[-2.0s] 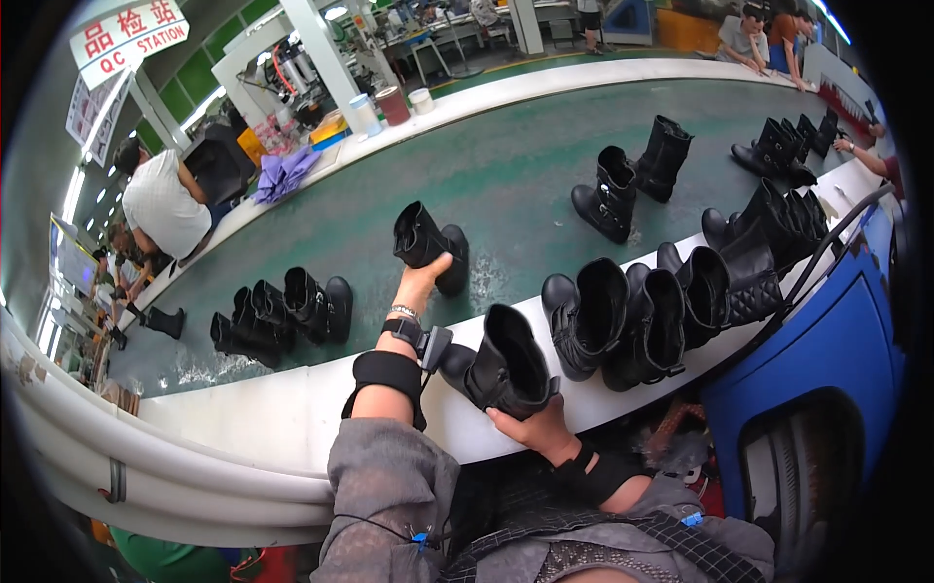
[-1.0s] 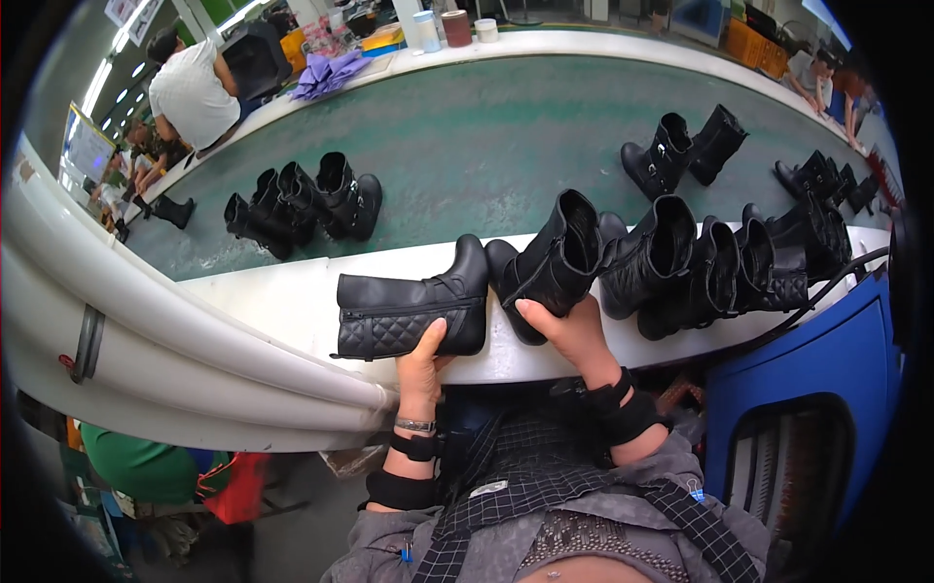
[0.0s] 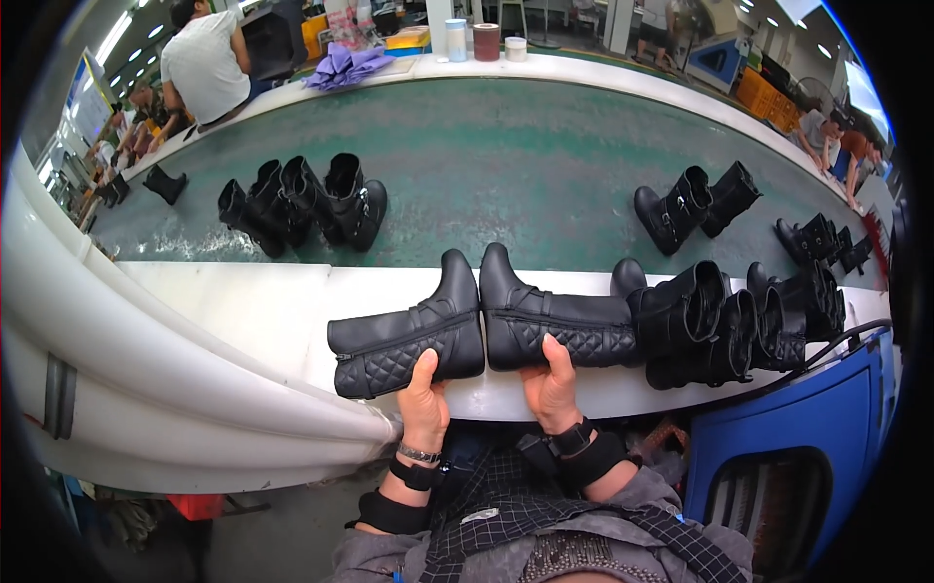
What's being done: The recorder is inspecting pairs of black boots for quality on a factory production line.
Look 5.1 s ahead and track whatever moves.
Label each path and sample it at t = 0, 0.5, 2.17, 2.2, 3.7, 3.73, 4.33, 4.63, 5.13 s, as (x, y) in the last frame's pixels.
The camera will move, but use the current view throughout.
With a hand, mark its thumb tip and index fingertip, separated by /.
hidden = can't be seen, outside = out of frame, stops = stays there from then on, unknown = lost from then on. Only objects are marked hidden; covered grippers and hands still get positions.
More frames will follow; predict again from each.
black quilted buckle boot: (416, 338) (418, 338) (454, 305) stops
black quilted buckle boot: (552, 321) (553, 323) (474, 357) (475, 357) (470, 374) (470, 373) (473, 362) (478, 357) (489, 348)
left hand: (430, 353)/(417, 332) (434, 349)/(419, 330) (456, 390)/(466, 371) (456, 391)/(468, 371) (458, 418)/(477, 401) (459, 416)/(479, 400) (466, 402)/(480, 386) (476, 409)/(487, 382) (471, 387)/(468, 352)
right hand: (547, 338)/(534, 315) (540, 342)/(534, 321) (492, 419)/(493, 380) (496, 421)/(503, 379) (527, 403)/(535, 364) (528, 401)/(535, 363) (535, 391)/(539, 359) (534, 392)/(539, 359) (593, 398)/(587, 351)

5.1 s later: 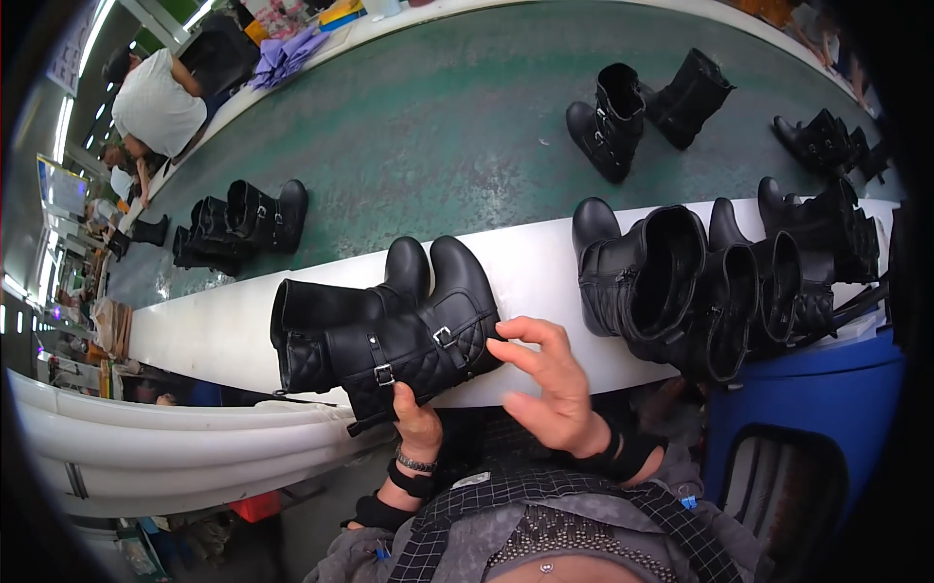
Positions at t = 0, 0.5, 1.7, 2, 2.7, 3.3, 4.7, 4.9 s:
black quilted buckle boot: (350, 305) (350, 305) (350, 305) (350, 305) (350, 305) (350, 305) (418, 315) (429, 301)
black quilted buckle boot: (417, 335) (424, 341) (425, 321) (427, 320) (412, 340) (412, 346) (500, 316) (500, 316)
left hand: (395, 384)/(401, 341) (396, 381)/(398, 333) (395, 396)/(400, 349) (397, 397)/(398, 349) (406, 383)/(408, 337) (409, 375)/(411, 335) (436, 360)/(415, 333) (422, 358)/(407, 334)

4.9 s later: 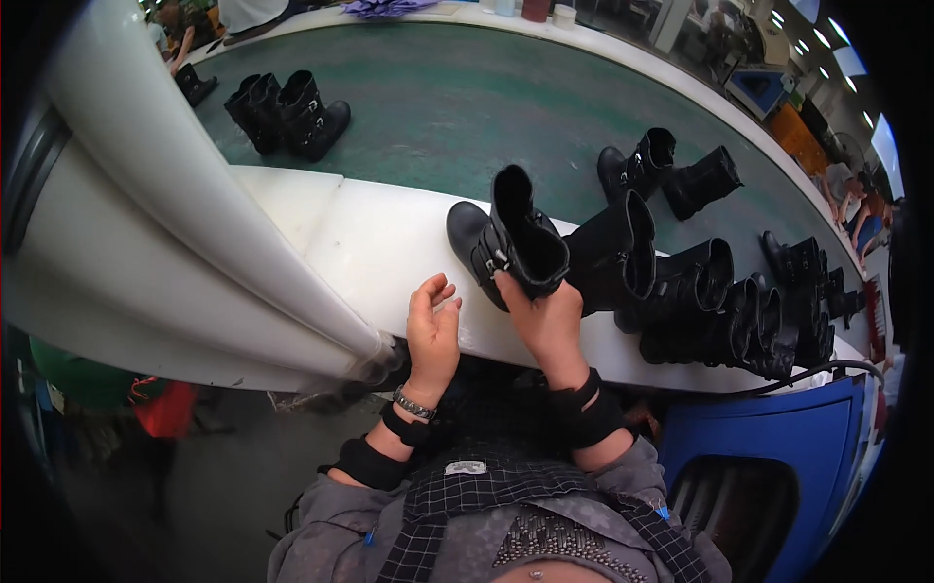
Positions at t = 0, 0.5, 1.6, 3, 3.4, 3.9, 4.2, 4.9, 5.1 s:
black quilted buckle boot: (508, 245) (491, 259) (503, 263) (472, 322) (511, 288) (471, 352) (494, 240) (484, 215) (485, 216)
black quilted buckle boot: (601, 255) (601, 255) (601, 255) (601, 255) (594, 259) (577, 306) (602, 224) (582, 226) (580, 228)
left hand: (451, 304)/(442, 277) (454, 310)/(420, 275) (465, 315)/(423, 287) (444, 276)/(494, 294) (480, 253)/(510, 262) (488, 299)/(525, 301) (451, 259)/(473, 237) (449, 257)/(457, 244) (452, 258)/(458, 245)
right hand: (506, 277)/(520, 258) (518, 269)/(506, 256) (526, 270)/(509, 262) (612, 332)/(609, 319) (583, 282)/(567, 267) (592, 278)/(558, 281) (624, 246)/(593, 229) (608, 270)/(576, 256) (609, 271)/(577, 258)

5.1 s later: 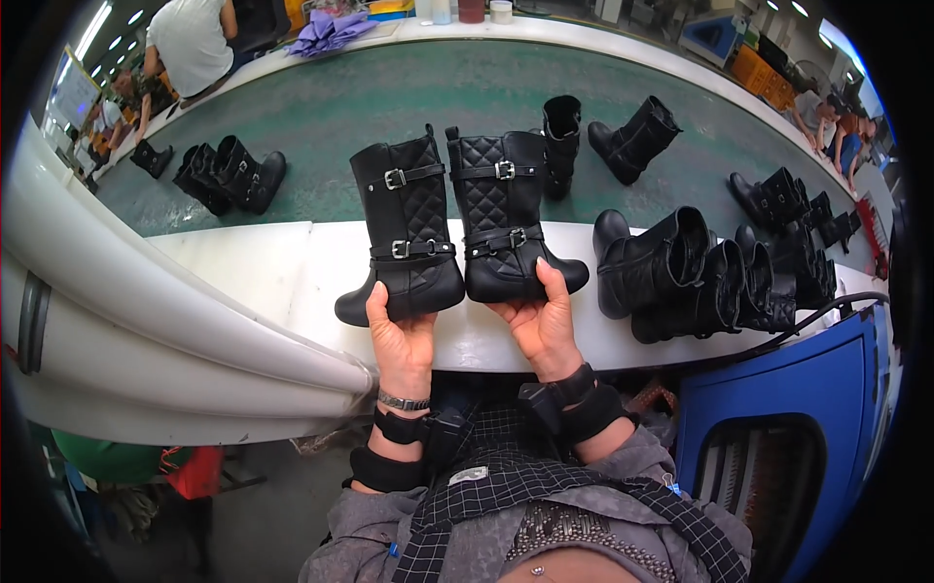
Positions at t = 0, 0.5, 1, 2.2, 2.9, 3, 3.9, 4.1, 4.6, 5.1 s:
black quilted buckle boot: (406, 233) (409, 236) (414, 244) (396, 157) (347, 159) stops
black quilted buckle boot: (504, 223) (507, 220) (514, 230) (437, 215) (395, 150) stops
black quilted buckle boot: (560, 146) (560, 146) (560, 146) (560, 146) (560, 146) (560, 146) (472, 256) (453, 275) (523, 302) (554, 316)
left hand: (376, 282)/(390, 267) (380, 285)/(396, 267) (386, 293)/(396, 272) (418, 180)/(403, 168) (430, 165)/(422, 164) (497, 179)/(478, 173) (399, 290)/(437, 260) (393, 310)/(429, 278) (524, 359)/(513, 310) (577, 391)/(602, 359)
right hand: (545, 260)/(514, 253) (547, 264)/(514, 256) (550, 271)/(516, 256) (500, 311)/(502, 286) (499, 319)/(491, 307) (501, 318)/(493, 307) (519, 306)/(509, 300) (523, 300)/(511, 294) (535, 264)/(487, 269) (548, 272)/(484, 283)

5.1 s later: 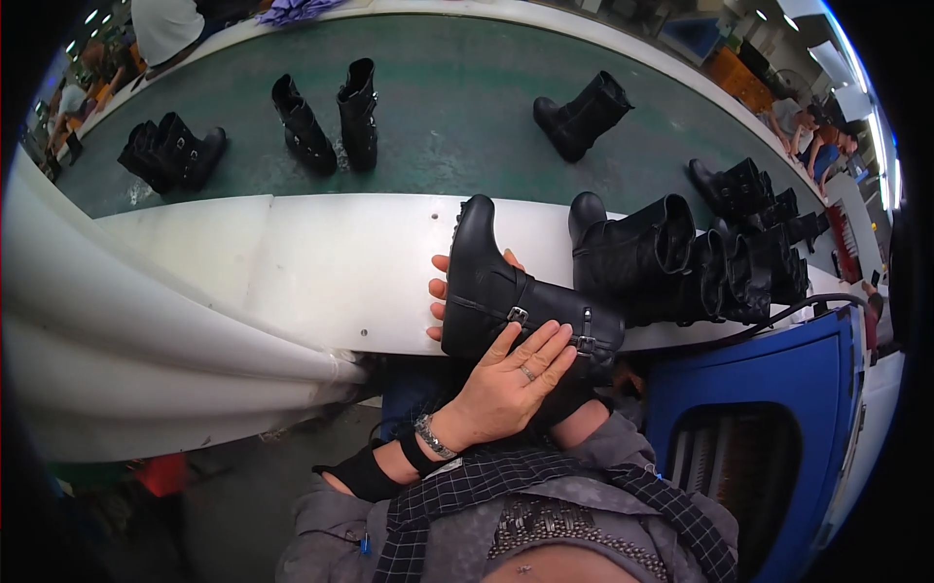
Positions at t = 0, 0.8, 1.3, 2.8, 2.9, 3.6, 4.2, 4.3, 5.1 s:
black quilted buckle boot: (518, 299) (509, 292) (327, 263) (357, 252) stops
black quilted buckle boot: (581, 118) (581, 118) (581, 118) (513, 186) (521, 195) (524, 217) (452, 291) (457, 300) (505, 285)
left hand: (543, 380)/(570, 346) (532, 369)/(550, 316) (377, 297)/(333, 278) (470, 269)/(445, 235) (481, 265)/(446, 224) (497, 281)/(455, 242) (433, 260)/(490, 253) (444, 271)/(509, 250) (467, 273)/(506, 262)
right hand: (512, 251)/(442, 261) (508, 250)/(449, 267) (474, 162)/(514, 146) (579, 182)/(546, 181) (590, 198)/(558, 195) (587, 214)/(562, 209) (491, 381)/(498, 373) (490, 388)/(496, 383) (514, 327)/(561, 274)

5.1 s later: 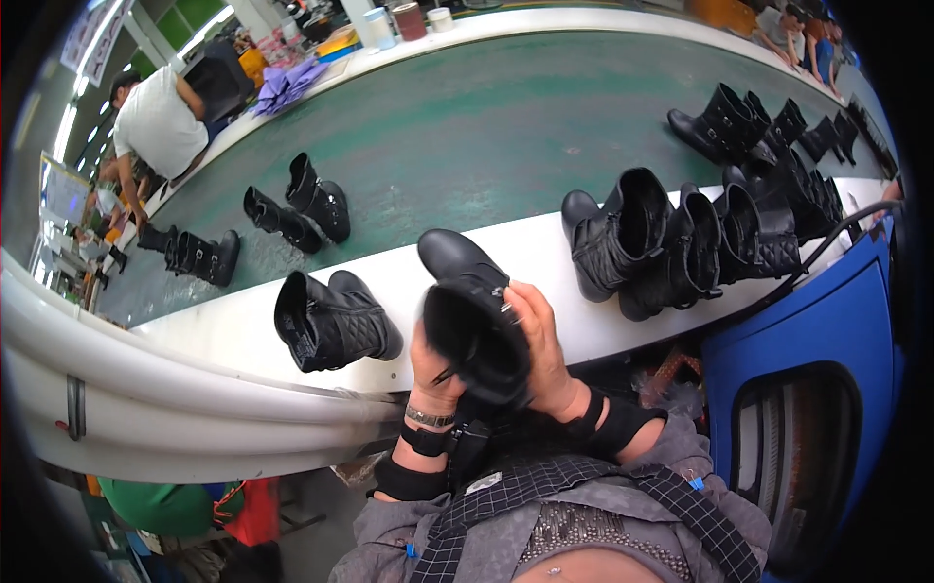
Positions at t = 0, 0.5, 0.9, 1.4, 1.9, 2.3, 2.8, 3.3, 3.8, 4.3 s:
black quilted buckle boot: (336, 321) (336, 321) (355, 310) (438, 310) (471, 359) (429, 320) (378, 276) (385, 272) (391, 269) (396, 271)
black quilted buckle boot: (471, 318) (499, 272) (505, 270) (515, 315) (531, 339) (489, 243) (468, 226) (469, 231) (470, 233) (475, 238)
left hand: (429, 316)/(464, 296) (374, 383)/(373, 374) (356, 323)/(352, 306) (406, 326)/(391, 286) (435, 330)/(440, 296) (395, 321)/(416, 296) (371, 319)/(383, 302) unknown
right hand: (487, 357)/(509, 297) (509, 325)/(513, 271) (513, 275)/(513, 255) (500, 271)/(483, 256) (504, 284)/(487, 279) (531, 243)/(509, 238) (510, 255)/(495, 243) (509, 264)/(496, 253) (511, 267)/(497, 256) (511, 274)/(497, 258)

